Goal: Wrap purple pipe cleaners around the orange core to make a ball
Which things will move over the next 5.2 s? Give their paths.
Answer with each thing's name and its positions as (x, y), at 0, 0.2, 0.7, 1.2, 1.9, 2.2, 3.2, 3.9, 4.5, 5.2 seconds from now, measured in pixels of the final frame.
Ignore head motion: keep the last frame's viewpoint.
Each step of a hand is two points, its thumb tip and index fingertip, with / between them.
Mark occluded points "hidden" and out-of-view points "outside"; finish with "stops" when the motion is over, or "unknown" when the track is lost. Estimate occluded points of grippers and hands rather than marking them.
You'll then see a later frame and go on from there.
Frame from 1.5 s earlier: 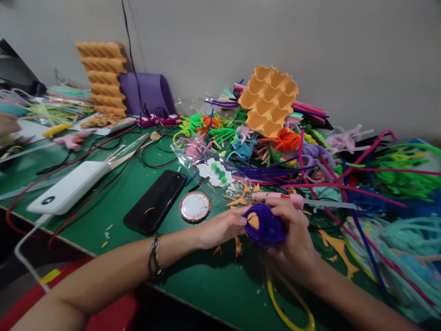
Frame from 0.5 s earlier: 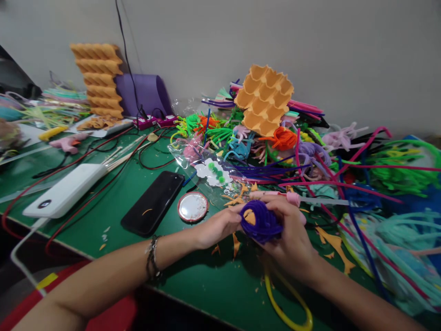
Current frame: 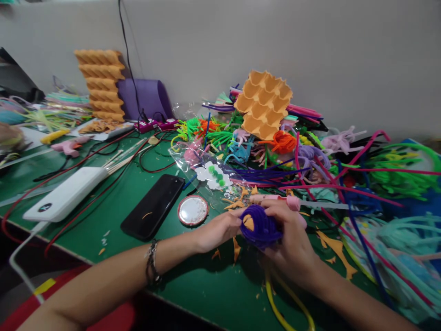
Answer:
purple pipe cleaner ball with orange core: (260, 226) (261, 227) (261, 227) (265, 225) (265, 220) (259, 230) (249, 218) (256, 220) (250, 222) (248, 218)
left hand: (248, 226)/(272, 221) (249, 224)/(269, 219) (250, 222)/(270, 222) (251, 220)/(269, 221) (262, 258)/(264, 189) (271, 258)/(284, 202) (261, 236)/(260, 205) (262, 238)/(252, 202) (262, 250)/(268, 197) (260, 235)/(266, 190)
right hand: (259, 231)/(261, 215) (258, 230)/(261, 213) (256, 230)/(261, 215) (254, 231)/(264, 211) (261, 228)/(261, 206) (266, 233)/(258, 212) (256, 233)/(259, 206) (248, 234)/(252, 198) (257, 233)/(244, 207) (258, 234)/(252, 207)

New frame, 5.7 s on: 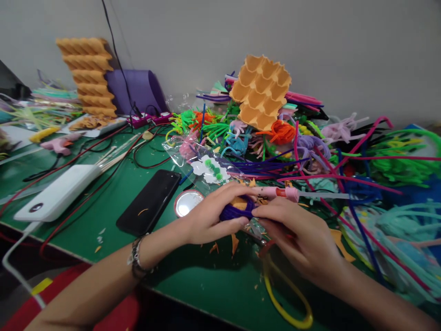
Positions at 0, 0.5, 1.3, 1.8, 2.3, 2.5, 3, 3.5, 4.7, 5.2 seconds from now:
purple pipe cleaner ball with orange core: (237, 209) (235, 207) (248, 242) (244, 250) (249, 286) (249, 284) (242, 231) (229, 193) (233, 199) (231, 197)
pink hot glue gun: (281, 193) (281, 193) (281, 193) (281, 193) (281, 193) (281, 193) (301, 180) (368, 171) (299, 181) (302, 180)
left hand: (249, 221)/(262, 197) (246, 218)/(254, 198) (258, 268)/(272, 193) (255, 274)/(278, 238) (256, 326)/(283, 286) (257, 326)/(289, 288) (248, 247)/(262, 218) (238, 200)/(236, 178) (243, 210)/(243, 179) (241, 206)/(240, 178)
right hand: (262, 219)/(250, 220) (264, 218)/(245, 219) (271, 204)/(265, 208) (271, 206)/(270, 208) (378, 189)/(376, 189) (325, 214)/(322, 210) (299, 194)/(292, 191) (315, 188)/(345, 216) (290, 198)/(308, 221) (294, 197)/(313, 220)

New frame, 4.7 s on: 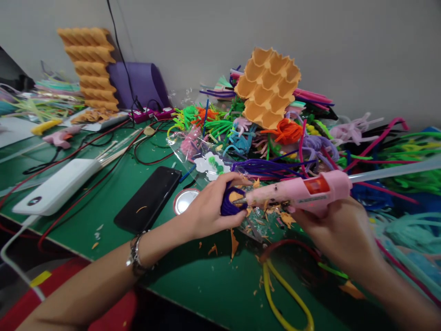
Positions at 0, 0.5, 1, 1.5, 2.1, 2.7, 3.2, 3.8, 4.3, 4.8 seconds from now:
purple pipe cleaner ball with orange core: (234, 201) (232, 199) (232, 199) (232, 198) (216, 180) (223, 190) (252, 220) (276, 257) (292, 250) (274, 217)
pink hot glue gun: (311, 189) (316, 188) (317, 186) (317, 185) (296, 179) (286, 191) (295, 193) stops
left hand: (244, 213)/(245, 181) (242, 208)/(242, 179) (243, 207)/(241, 179) (242, 207)/(240, 178) (224, 182)/(220, 157) (233, 199)/(232, 159) (264, 238)/(282, 181) (293, 270)/(312, 259) (299, 264)/(353, 229) (287, 237)/(290, 199)
right hand: (295, 203)/(314, 229) (300, 202)/(319, 228) (306, 203)/(323, 222) (306, 198)/(324, 216) (286, 190)/(287, 190) (278, 200)/(277, 204) (403, 177)/(369, 164) (384, 294)/(334, 231) (330, 231)/(311, 205) (304, 231)/(298, 240)

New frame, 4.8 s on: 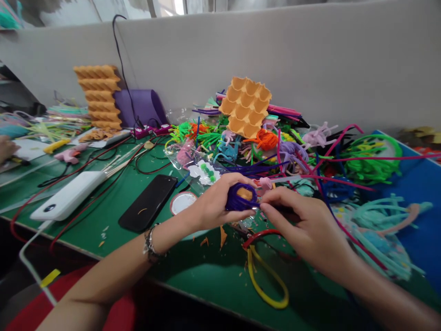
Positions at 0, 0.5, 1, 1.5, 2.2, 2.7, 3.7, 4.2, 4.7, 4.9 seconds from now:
purple pipe cleaner ball with orange core: (243, 200) (239, 200) (239, 201) (238, 202) (237, 203) (238, 203) (248, 210) (238, 197) stops
left hand: (254, 214)/(252, 185) (255, 217)/(251, 187) (252, 217)/(234, 197) (253, 223)/(235, 205) (255, 226)/(237, 210) (254, 225)/(234, 172) (265, 236)/(253, 191) (248, 212)/(240, 182) (240, 202)/(245, 185) (238, 206)/(243, 187)
right hand: (262, 206)/(259, 213) (255, 205)/(257, 216) (251, 206)/(254, 197) (249, 207)/(249, 199) (249, 208)/(247, 197) (230, 225)/(235, 190) (241, 216)/(253, 199) (250, 205)/(251, 211) (250, 210)/(255, 217) (249, 211)/(255, 217)

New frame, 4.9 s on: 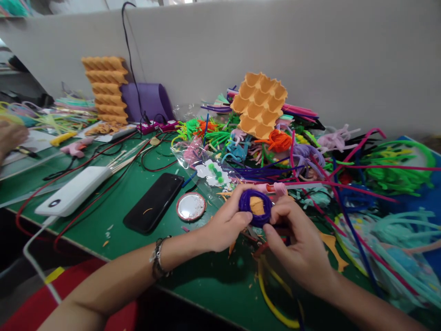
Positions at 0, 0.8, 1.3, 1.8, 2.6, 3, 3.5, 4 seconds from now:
purple pipe cleaner ball with orange core: (255, 208) (261, 206) (256, 207) (255, 201) (259, 208) (258, 202) (264, 207) (257, 210)
left hand: (255, 216)/(260, 194) (269, 225)/(267, 193) (261, 225)/(268, 195) (258, 220)/(254, 191) (259, 225)/(252, 199) (254, 212)/(251, 192) (260, 211)/(269, 192) (264, 228)/(273, 186)
right hand: (266, 222)/(275, 230) (277, 210)/(279, 217) (269, 214)/(270, 216) (280, 209)/(281, 207) (282, 201)/(280, 208) (264, 218)/(264, 189) (259, 218)/(261, 194) (258, 224)/(258, 194)

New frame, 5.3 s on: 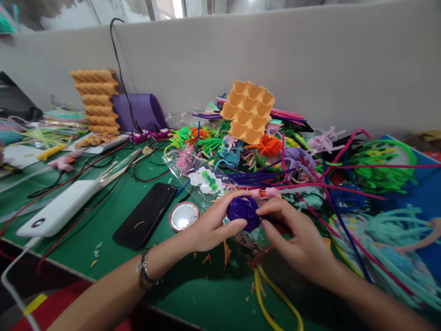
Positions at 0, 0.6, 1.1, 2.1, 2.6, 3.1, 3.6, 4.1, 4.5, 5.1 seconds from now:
purple pipe cleaner ball with orange core: (244, 213) (254, 247) (238, 209) (244, 250) (246, 257) (250, 242) (248, 250) (245, 248) (244, 274) outside
left hand: (248, 222)/(254, 195) (260, 259)/(273, 231) (243, 214)/(244, 188) (247, 266)/(255, 232) (249, 274)/(256, 240) (255, 247)/(257, 218) (254, 260)/(256, 228) (248, 256)/(253, 227) (248, 295)/(257, 258) outside
right hand: (265, 219)/(256, 216) (288, 203)/(279, 204) (295, 297)/(285, 278) (301, 266)/(281, 260) (284, 258)/(266, 259) (277, 240)/(272, 249) (285, 257)/(269, 257) (278, 249)/(269, 257) (292, 308)/(264, 284) outside/(264, 318)

